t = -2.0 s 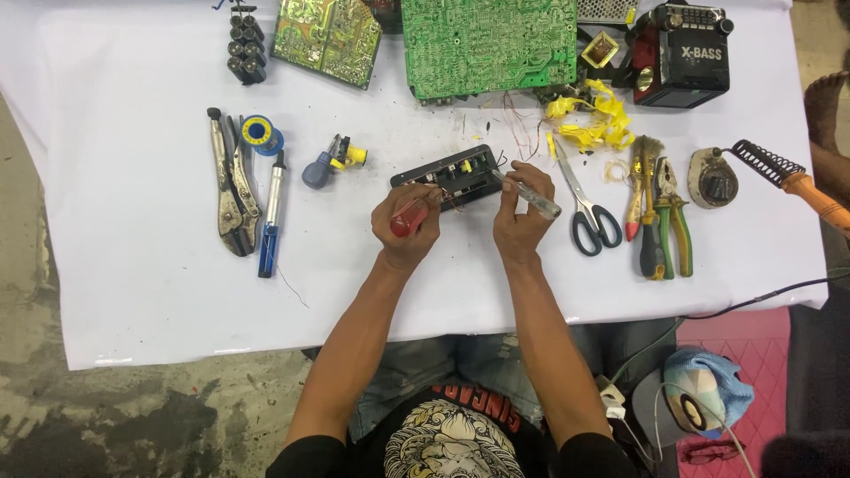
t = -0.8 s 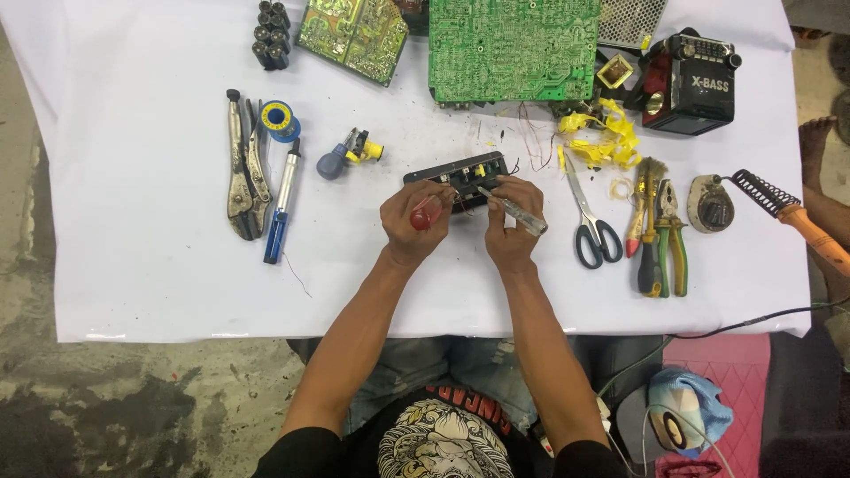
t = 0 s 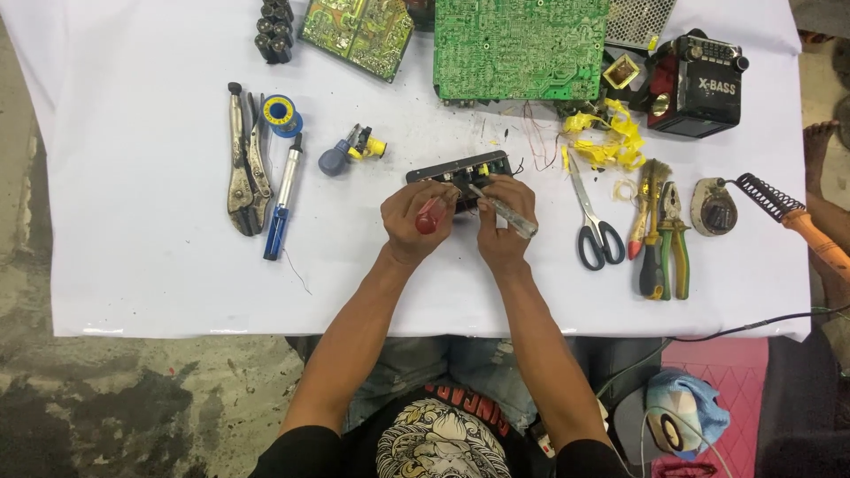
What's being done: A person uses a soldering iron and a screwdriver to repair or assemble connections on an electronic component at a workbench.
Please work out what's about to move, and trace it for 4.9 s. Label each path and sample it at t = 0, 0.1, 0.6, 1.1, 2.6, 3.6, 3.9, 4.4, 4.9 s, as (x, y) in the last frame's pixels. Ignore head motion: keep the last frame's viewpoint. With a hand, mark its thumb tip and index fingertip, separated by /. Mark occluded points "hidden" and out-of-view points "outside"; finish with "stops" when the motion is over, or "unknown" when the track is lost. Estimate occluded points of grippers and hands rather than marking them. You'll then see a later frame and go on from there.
clear-handled tester screwdriver: (505, 212) (499, 214) (503, 214) (506, 214) (528, 209) (542, 206) (542, 206) (542, 205) (534, 208)
right hand: (482, 195)/(484, 194) (475, 199)/(479, 199) (479, 202)/(480, 200) (482, 198)/(484, 196) (507, 192)/(510, 192) (522, 186)/(525, 188) (522, 186)/(525, 188) (521, 187)/(525, 190) (514, 191)/(517, 192)

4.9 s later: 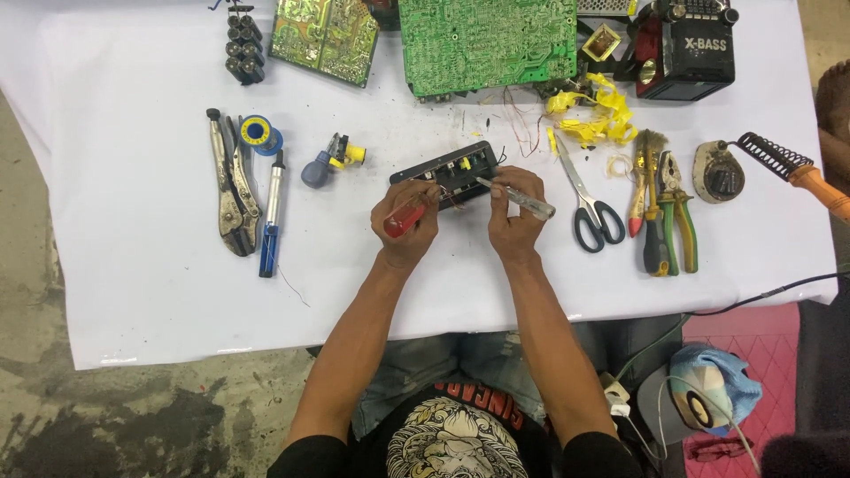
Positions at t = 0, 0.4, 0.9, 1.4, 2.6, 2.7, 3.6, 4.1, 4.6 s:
clear-handled tester screwdriver: (519, 198) (501, 204) (503, 203) (525, 192) (503, 199) (504, 198) (486, 200) stops
right hand: (497, 183)/(500, 184) (474, 189)/(481, 186) (477, 187)/(482, 187) (505, 176)/(508, 176) (479, 186)/(482, 186) (481, 184)/(484, 184) (459, 188)/(461, 190) stops

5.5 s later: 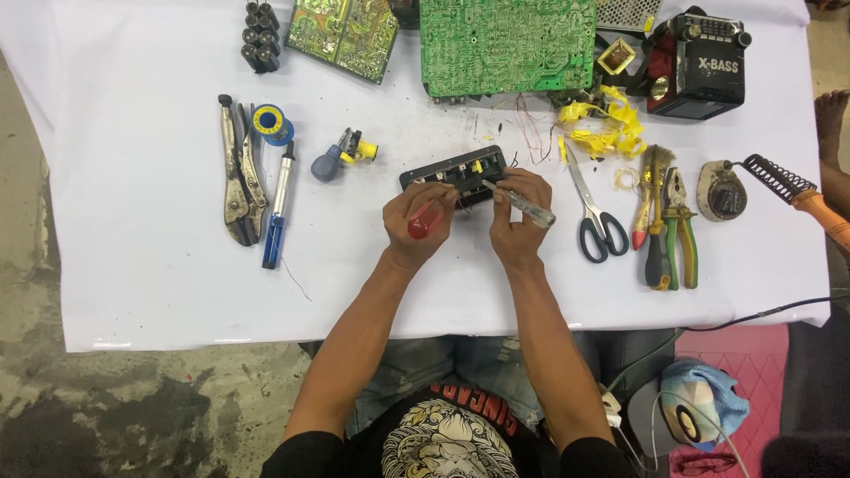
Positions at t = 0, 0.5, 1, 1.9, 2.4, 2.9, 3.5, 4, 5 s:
clear-handled tester screwdriver: (521, 203) (536, 200) (531, 199) (542, 196) (543, 198) (536, 199) (528, 200) (536, 196) (511, 203)
right hand: (497, 186)/(500, 187) (515, 183)/(517, 186) (510, 184)/(510, 183) (520, 178)/(523, 179) (521, 179)/(524, 180) (514, 182)/(516, 183) (504, 184)/(508, 184) (514, 180)/(518, 178) (486, 187)/(491, 186)

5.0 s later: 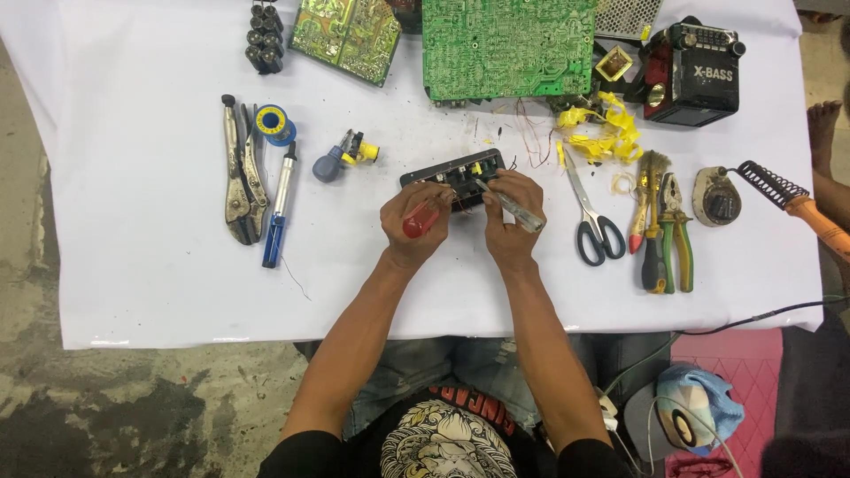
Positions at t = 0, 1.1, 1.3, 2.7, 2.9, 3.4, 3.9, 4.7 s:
clear-handled tester screwdriver: (511, 206) (529, 202) (531, 201) (503, 203) (499, 203) (519, 203) (518, 205) (529, 203)
right hand: (487, 189)/(492, 189) (507, 185)/(509, 187) (509, 186)/(512, 185) (477, 191)/(477, 190) (470, 191)/(473, 189) (496, 190)/(495, 191) (494, 191)/(496, 188) (508, 187)/(508, 188)

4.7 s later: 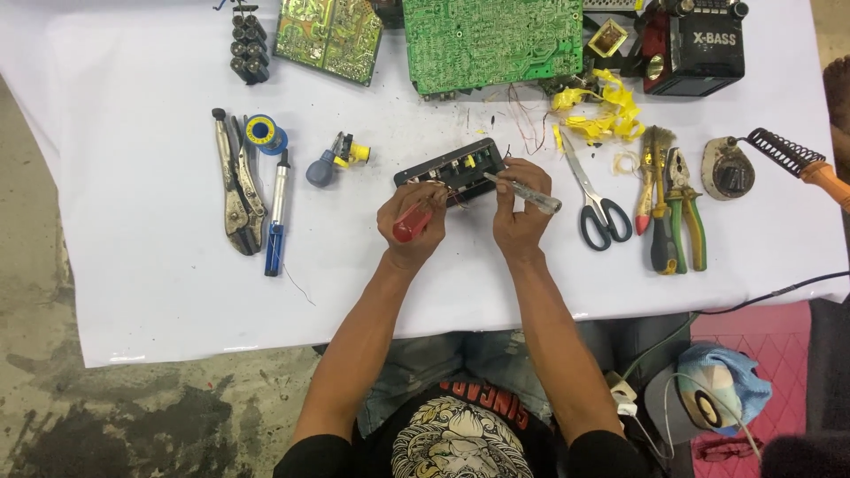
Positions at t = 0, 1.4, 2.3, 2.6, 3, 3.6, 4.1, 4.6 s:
red-handled screwdriver: (414, 220) (415, 219) (411, 213) (419, 215) (424, 214) (409, 212) (413, 220) (440, 225)
clear-handled tester screwdriver: (525, 193) (529, 191) (502, 195) (504, 189) (506, 189) (494, 194) (513, 194) (523, 197)
left hand: (443, 188)/(439, 195) (444, 190)/(436, 195) (437, 184)/(430, 196) (447, 186)/(437, 191) (449, 189)/(438, 190) (436, 187)/(425, 193) (441, 189)/(430, 198) (464, 196)/(453, 197)
right hand: (502, 178)/(503, 178) (509, 178)/(510, 178) (480, 180)/(481, 181) (479, 177)/(481, 178) (478, 179)/(483, 179) (466, 184)/(468, 183) (491, 186)/(491, 182) (496, 184)/(500, 184)

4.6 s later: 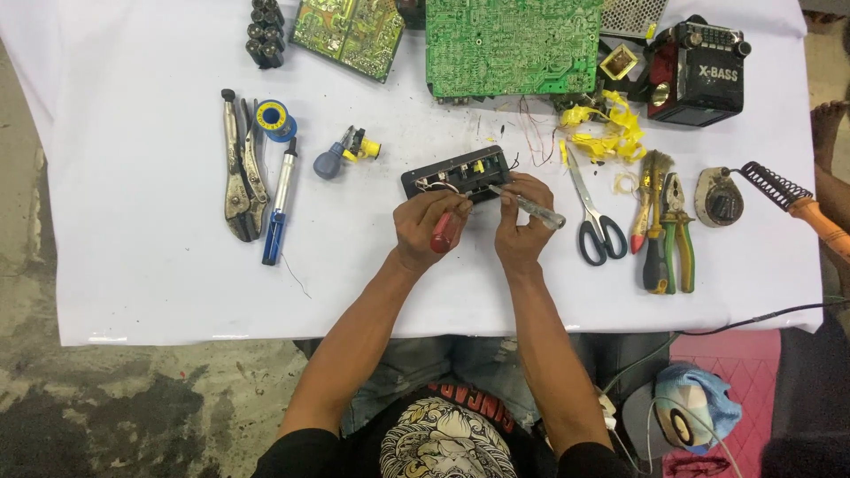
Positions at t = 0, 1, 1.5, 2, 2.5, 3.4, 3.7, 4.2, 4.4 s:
red-handled screwdriver: (446, 227) (446, 233) (448, 235) (421, 229) (426, 221) (429, 218) (436, 221) (424, 207) (430, 208)
left hand: (472, 201)/(462, 201) (475, 202)/(469, 199) (482, 203)/(474, 197) (461, 193)/(455, 192) (456, 192)/(446, 191) (456, 189)/(447, 191) (464, 191)/(453, 192) (449, 185)/(441, 189) (456, 189)/(445, 191)
right hand: (505, 191)/(508, 192) (513, 188)/(516, 190) (523, 190)/(520, 191) (523, 182)/(518, 180) (511, 187)/(511, 186) (502, 188)/(511, 186) (506, 188)/(510, 188) (512, 190)/(512, 187) (516, 184)/(523, 182)

